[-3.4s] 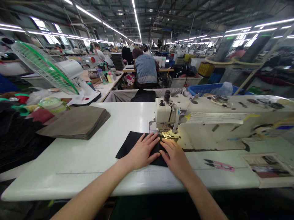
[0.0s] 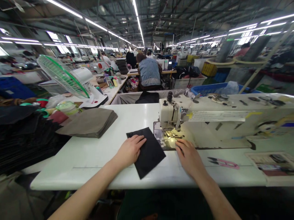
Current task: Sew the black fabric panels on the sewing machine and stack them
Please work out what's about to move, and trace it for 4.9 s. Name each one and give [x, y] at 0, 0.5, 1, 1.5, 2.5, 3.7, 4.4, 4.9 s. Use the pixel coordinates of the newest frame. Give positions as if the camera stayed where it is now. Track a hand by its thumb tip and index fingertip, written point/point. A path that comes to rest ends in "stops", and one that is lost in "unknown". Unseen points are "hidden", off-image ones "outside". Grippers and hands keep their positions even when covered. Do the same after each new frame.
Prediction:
black fabric panel: [146, 151] [148, 153] [151, 149] [151, 146] [147, 129] [146, 126] hidden hidden
left hand: [137, 148]/[147, 141] [150, 156]/[150, 143] [160, 153]/[162, 140] [160, 151]/[162, 138] [159, 145]/[165, 139] [159, 141]/[164, 133] [125, 126]/[126, 125] [105, 127]/[103, 123]
right hand: [177, 145]/[174, 145] [162, 157]/[159, 147] [167, 150]/[163, 143] [167, 149]/[163, 141] [166, 144]/[163, 142] [169, 150]/[164, 143] [169, 156]/[166, 146] [168, 157]/[167, 147]

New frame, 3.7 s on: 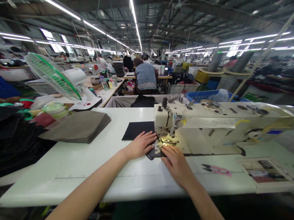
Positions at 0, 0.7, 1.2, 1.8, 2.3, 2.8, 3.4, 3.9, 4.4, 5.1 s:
black fabric panel with olive-grey reverse: [77, 124] [77, 124] [77, 124] [76, 129] [71, 126] [146, 170] [145, 157] [146, 160] stops
left hand: [154, 147]/[159, 139] [119, 131]/[120, 130] [97, 131]/[95, 128] [96, 131]/[95, 128] [95, 125]/[97, 125] [140, 212]/[151, 212] [137, 154]/[136, 156] [134, 153]/[131, 159] [132, 153]/[128, 161] [132, 152]/[129, 158]
right hand: [163, 157]/[159, 149] [163, 163]/[160, 153] [163, 165]/[162, 154] [163, 164]/[161, 154] [163, 162]/[161, 153] [173, 198]/[158, 178] [163, 155]/[162, 151] [165, 158]/[162, 156] stops

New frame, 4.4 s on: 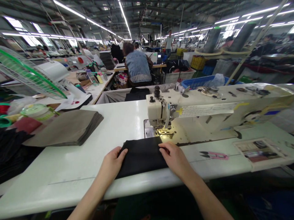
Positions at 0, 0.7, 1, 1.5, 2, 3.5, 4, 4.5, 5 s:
black fabric panel with olive-grey reverse: [142, 156] [141, 157] [141, 159] [142, 158] [139, 158] [137, 147] [137, 136] [135, 125] [135, 125]
left hand: [128, 149]/[124, 158] [128, 148]/[125, 155] [124, 148]/[122, 153] [124, 149]/[124, 152] [143, 155]/[143, 143] [154, 157]/[160, 145] [152, 156]/[160, 147] [151, 138]/[155, 132] [150, 138]/[155, 132]
right hand: [161, 149]/[158, 147] [161, 149]/[158, 147] [161, 150]/[158, 149] [161, 151]/[159, 150] [153, 152]/[150, 146] [162, 153]/[157, 147] [162, 149]/[158, 146] [160, 140]/[158, 138] [162, 147]/[158, 141]

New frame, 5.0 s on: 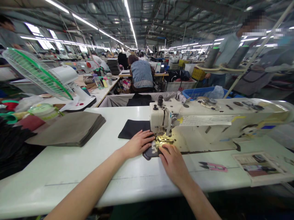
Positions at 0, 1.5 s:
black fabric panel with olive-grey reverse: [137, 130] [138, 159]
left hand: [151, 144]/[156, 138] [143, 167]/[147, 151]
right hand: [161, 154]/[158, 148] [156, 161]/[152, 152]

